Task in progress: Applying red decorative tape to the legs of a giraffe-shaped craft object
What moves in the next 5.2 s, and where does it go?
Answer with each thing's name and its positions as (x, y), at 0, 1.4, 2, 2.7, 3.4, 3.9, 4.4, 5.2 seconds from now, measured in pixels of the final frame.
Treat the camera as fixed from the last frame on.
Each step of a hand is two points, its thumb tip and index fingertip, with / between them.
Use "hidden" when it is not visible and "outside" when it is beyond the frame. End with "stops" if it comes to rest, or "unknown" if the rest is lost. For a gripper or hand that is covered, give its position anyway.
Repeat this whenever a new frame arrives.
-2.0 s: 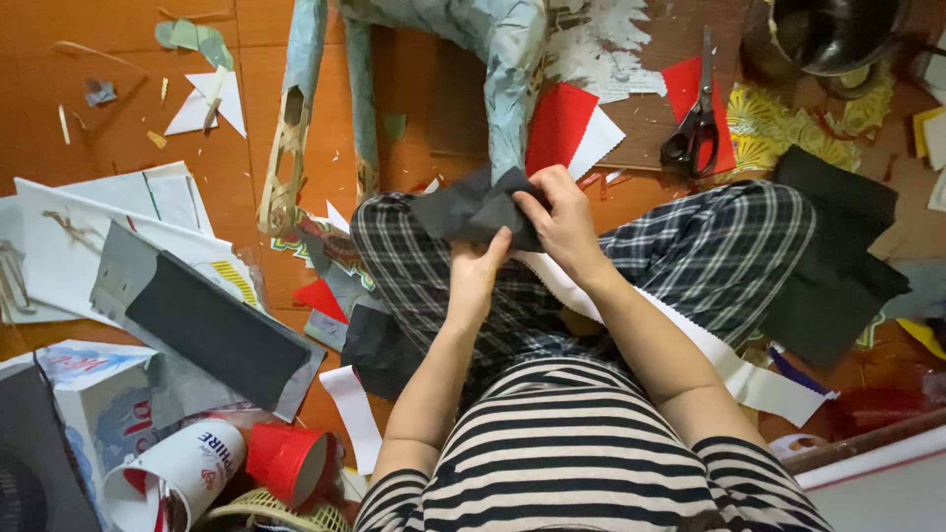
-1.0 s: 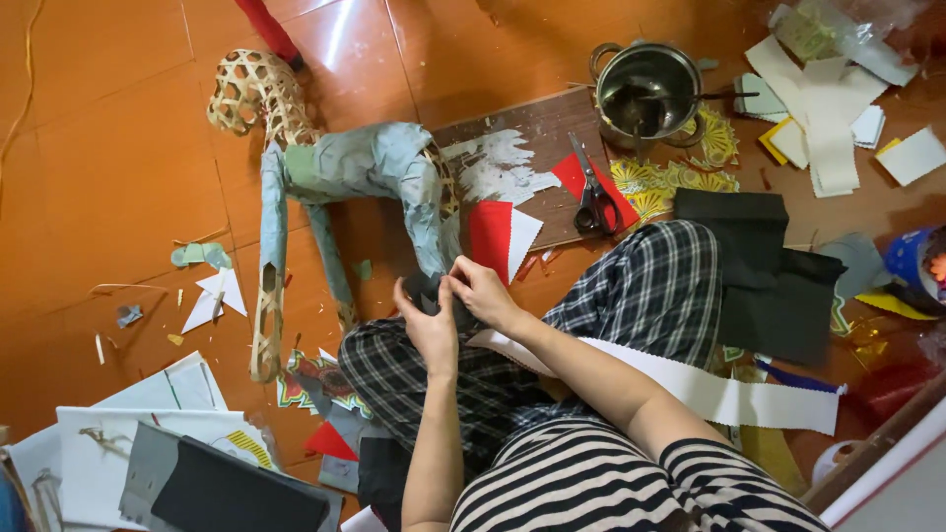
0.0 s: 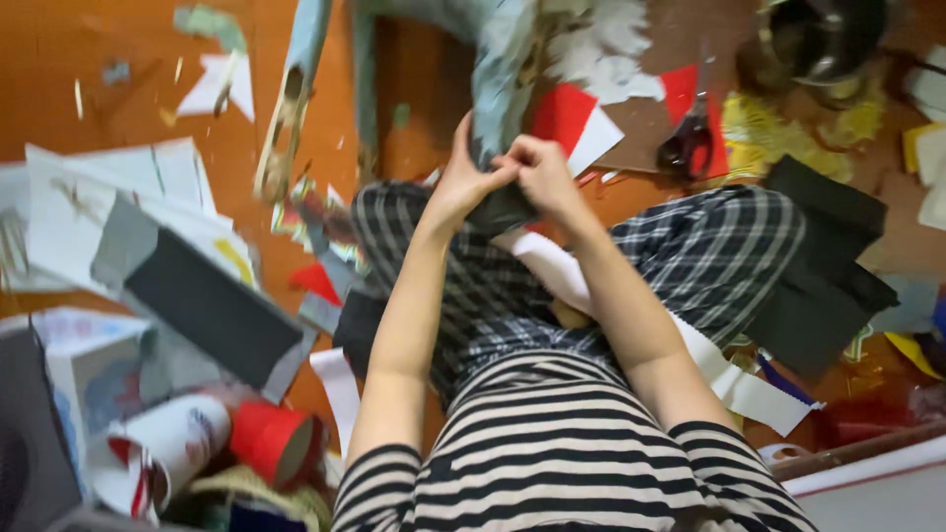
paper-covered bamboo giraffe figure: (436, 12) (436, 12) outside outside outside outside outside outside
black paper sheet: (500, 201) (495, 202) (509, 186) (503, 188) (519, 190) (525, 186) (526, 182) (498, 194)
red paper strip with white back: (687, 343) (687, 343) (682, 326) (671, 308) (814, 238) (818, 189) (827, 191) (691, 216)
left hand: (526, 168)/(475, 106) (520, 164)/(498, 127) (525, 139)/(524, 142) (504, 136)/(497, 128) (516, 152)/(512, 139) (519, 153)/(516, 143) (524, 145)/(522, 133) (431, 132)/(462, 137)
right hand: (506, 166)/(502, 166) (509, 177)/(512, 174) (565, 240)/(578, 222) (634, 207)/(642, 178) (848, 86)/(837, 96) outside (784, 46)/outside (509, 180)/(490, 146)

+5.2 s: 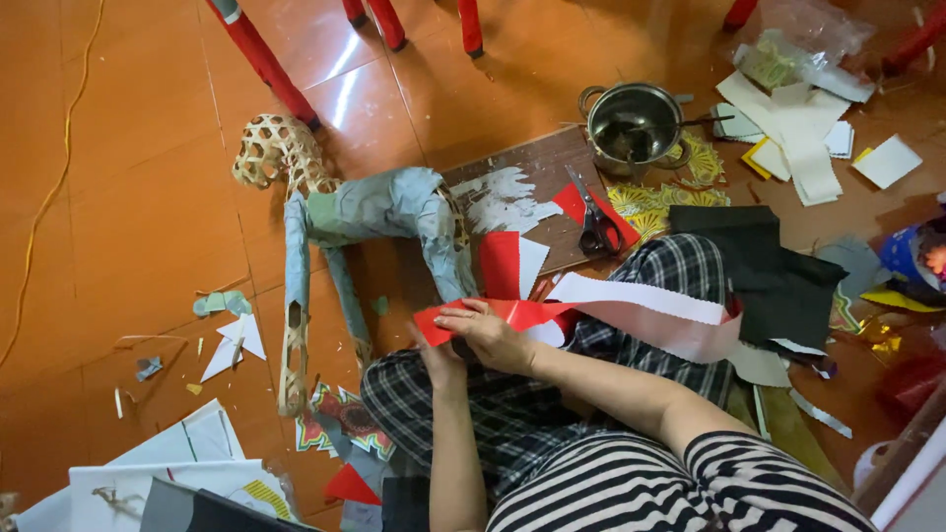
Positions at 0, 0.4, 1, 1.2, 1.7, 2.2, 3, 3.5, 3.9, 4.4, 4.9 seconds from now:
paper-covered bamboo giraffe figure: (370, 207) (365, 211) (349, 232) (349, 232) (349, 232) (346, 222) (362, 220) (364, 216) (361, 219) (350, 218) (353, 224)
black paper sheet: (464, 349) (461, 368) (462, 360) (462, 360) (462, 360) (465, 361) hidden hidden hidden (477, 336) (472, 356)
red paper strip with white back: (606, 296) (602, 299) (541, 296) (530, 287) (541, 297) (546, 264) (568, 275) (539, 284) (355, 308) (482, 246) (503, 271)
left hand: (399, 328)/(425, 321) (436, 325)/(421, 334) (430, 343)/(431, 342) (429, 348)/(430, 348) (435, 348)/(438, 332) (473, 331)/(438, 318) (456, 320)/(443, 310) (467, 330)/(416, 314) (361, 305)/(318, 300) (453, 312)/(434, 294) (464, 323)/(450, 317)
right hand: (464, 335)/(438, 318) (464, 349)/(451, 314) (489, 328)/(505, 331) (468, 322)/(485, 308) (467, 340)/(483, 318) (559, 266)/(556, 266) (440, 315)/(453, 330) (439, 319)/(452, 323) (437, 324)/(453, 268) (458, 295)/(460, 303) (555, 233)/(563, 227)

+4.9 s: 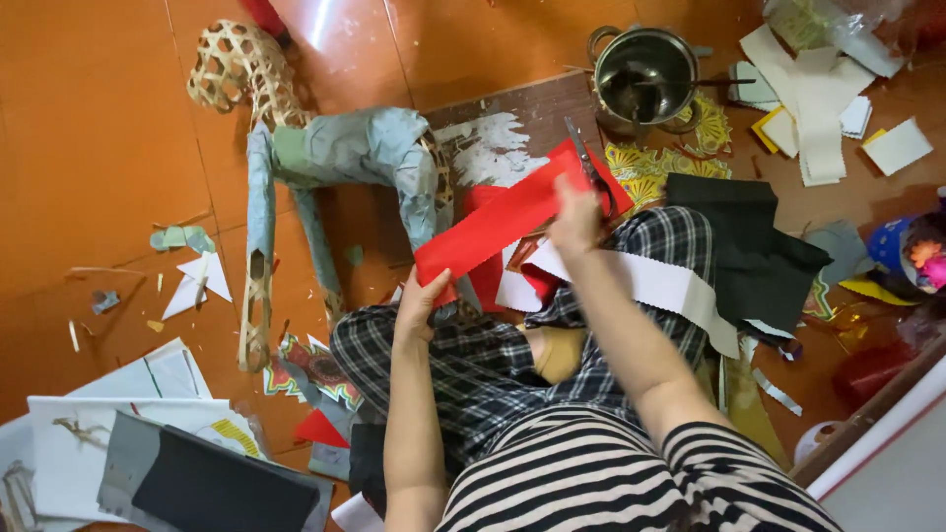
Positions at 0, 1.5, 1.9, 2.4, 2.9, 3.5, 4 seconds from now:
paper-covered bamboo giraffe figure: (337, 148) (298, 163) (308, 157) (312, 159) (319, 151) stops
red paper strip with white back: (503, 219) (356, 215) (467, 225) (538, 193) (438, 255) (473, 199) (488, 208)
left hand: (454, 269)/(438, 261) (390, 209)/(338, 181) (426, 248)/(382, 236) (461, 246)/(421, 227) (461, 248)/(421, 226) (476, 212)/(433, 175) (451, 237)/(440, 234)
right hand: (560, 180)/(569, 174) (414, 277)/(417, 235) (444, 229)/(447, 232) (670, 124)/(687, 120) (420, 222)/(425, 232) (455, 224)/(468, 211) (551, 177)/(570, 168)

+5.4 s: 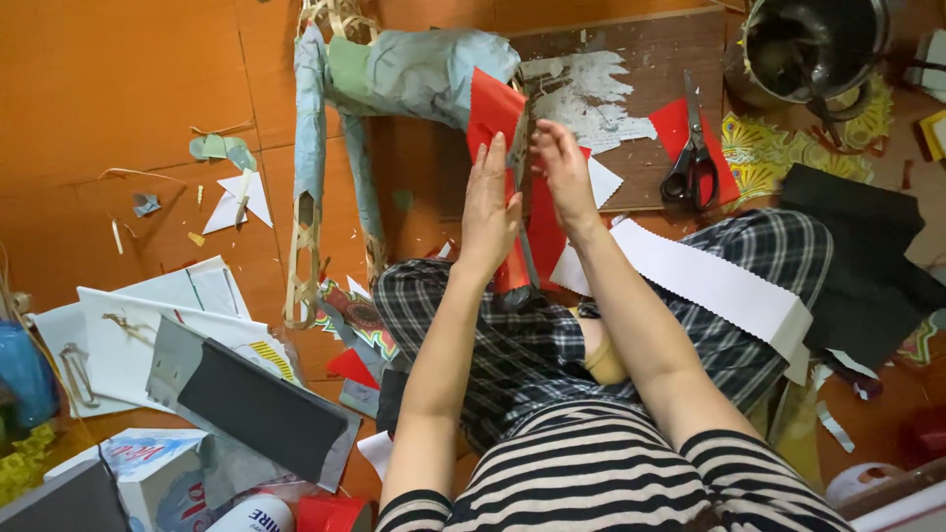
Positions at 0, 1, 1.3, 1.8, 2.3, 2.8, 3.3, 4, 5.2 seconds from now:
paper-covered bamboo giraffe figure: (396, 74) (403, 72) (403, 74) (407, 74) (402, 81) (420, 48) (489, 95) (503, 157) (503, 157)
black paper sheet: (517, 299) (511, 300) (512, 298) (517, 296) (508, 281) (554, 176) (670, 229) stops
red paper strip with white back: (503, 170) (502, 172) (503, 177) (504, 181) (498, 176) (527, 86) (630, 175) stops
black paper sheet: (857, 222) (857, 222) (857, 222) (857, 222) (857, 222) (857, 222) (857, 222) (898, 281) (564, 299)
black paper sheet: hidden hidden hidden hidden hidden hidden hidden (926, 308) (591, 308)
left hand: (521, 198)/(502, 139) (529, 194)/(477, 159) (533, 198)/(482, 159) (536, 195)/(486, 162) (308, 285)/(266, 281) (370, 239)/(351, 222) (438, 295)/(410, 272) (486, 325)/(485, 319) (497, 302)/(516, 282)
right hand: (540, 131)/(537, 119) (531, 105)/(556, 80) (526, 113)/(509, 96) (498, 90)/(512, 101) (525, 201)/(524, 197) (556, 143)/(567, 119) (696, 227)/(704, 198) (852, 292)/(862, 305) (629, 309)/(628, 307)

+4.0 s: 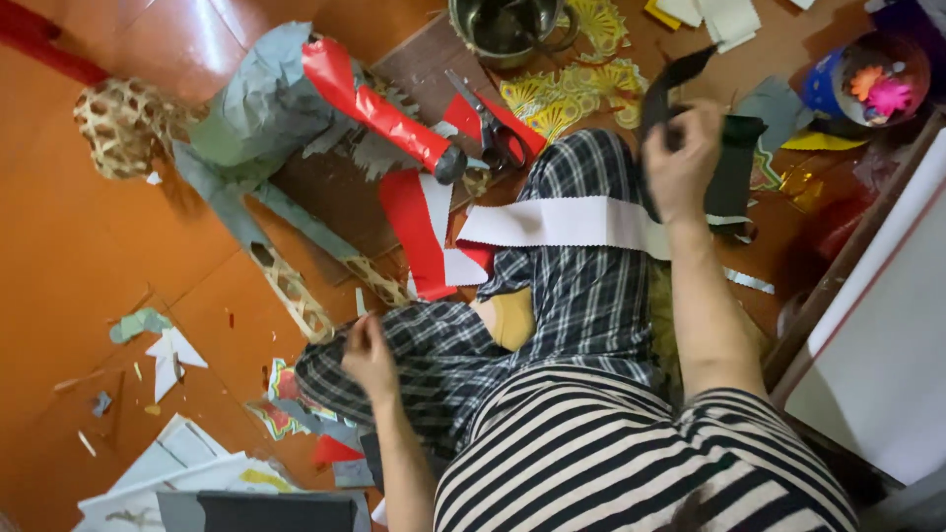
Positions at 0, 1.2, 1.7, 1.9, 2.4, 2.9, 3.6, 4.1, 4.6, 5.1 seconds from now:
paper-covered bamboo giraffe figure: (254, 115) (254, 115) (254, 115) (254, 115) (254, 115) (254, 115) (254, 115) (241, 199) (271, 186) (266, 188)
black paper sheet: (673, 103) (427, 259) (446, 279) (432, 269) (423, 277) (371, 311) (328, 318) (359, 299) (372, 296) (341, 294)
black paper sheet: (673, 111) (433, 253) (492, 224) (663, 122) (709, 136) stops
left hand: (378, 318)/(376, 313) (374, 292)/(385, 266) (405, 273)/(404, 273) (401, 287)/(399, 276) (405, 299)/(404, 294) (353, 322)/(367, 304) (370, 293)/(372, 290) (358, 267)/(344, 260) (379, 264)/(361, 255) (354, 265)/(336, 261)
right hand: (651, 131)/(661, 138) (489, 240)/(488, 238) (533, 196)/(534, 194) (709, 138)/(709, 135) (477, 232)/(474, 223) (412, 291)/(370, 252) (349, 288)/(345, 276) (350, 282)/(336, 264) (412, 303)/(406, 279) (370, 294)/(372, 275)

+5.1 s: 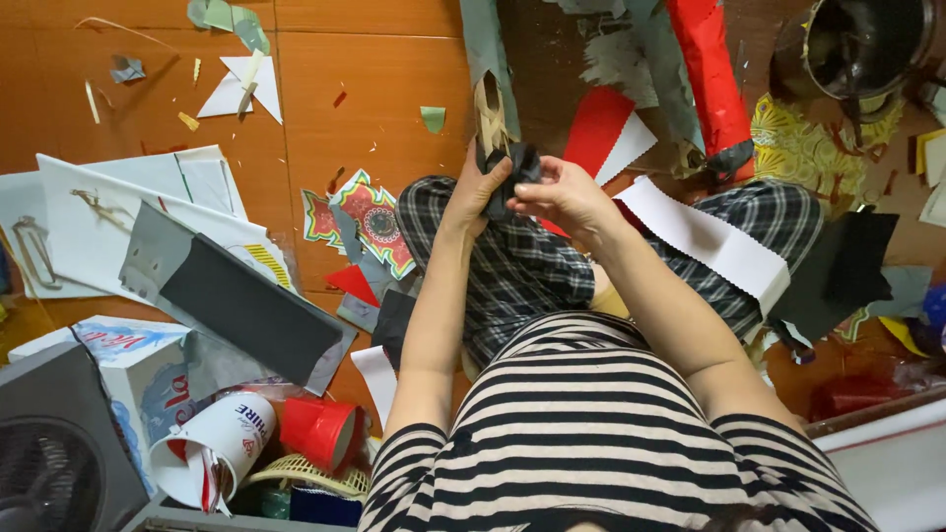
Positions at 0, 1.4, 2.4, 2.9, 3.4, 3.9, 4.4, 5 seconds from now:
paper-covered bamboo giraffe figure: (569, 15) outside outside stops
black paper sheet: (513, 177) (490, 183) (541, 167) stops
red paper strip with white back: (707, 241) (692, 240) (655, 249) (704, 317) (720, 289) (710, 296) (713, 295) (918, 178)
red paper strips with white backs: hidden (689, 242) (651, 251) (705, 322) (716, 289) (697, 298) (697, 296) (679, 268)
left hand: (516, 149)/(476, 123) (505, 128)/(464, 98) (600, 128)/(577, 136) (589, 142)/(598, 128) (650, 179)/(634, 170) (626, 181)/(617, 169) (622, 179)/(612, 164) (584, 178)/(586, 158)
right hand: (514, 190)/(522, 171) (595, 201)/(613, 196) (671, 255)/(670, 257) (801, 379)/(754, 374) (794, 262)/(792, 270) (660, 191)/(660, 203) (664, 194)/(659, 202) outside

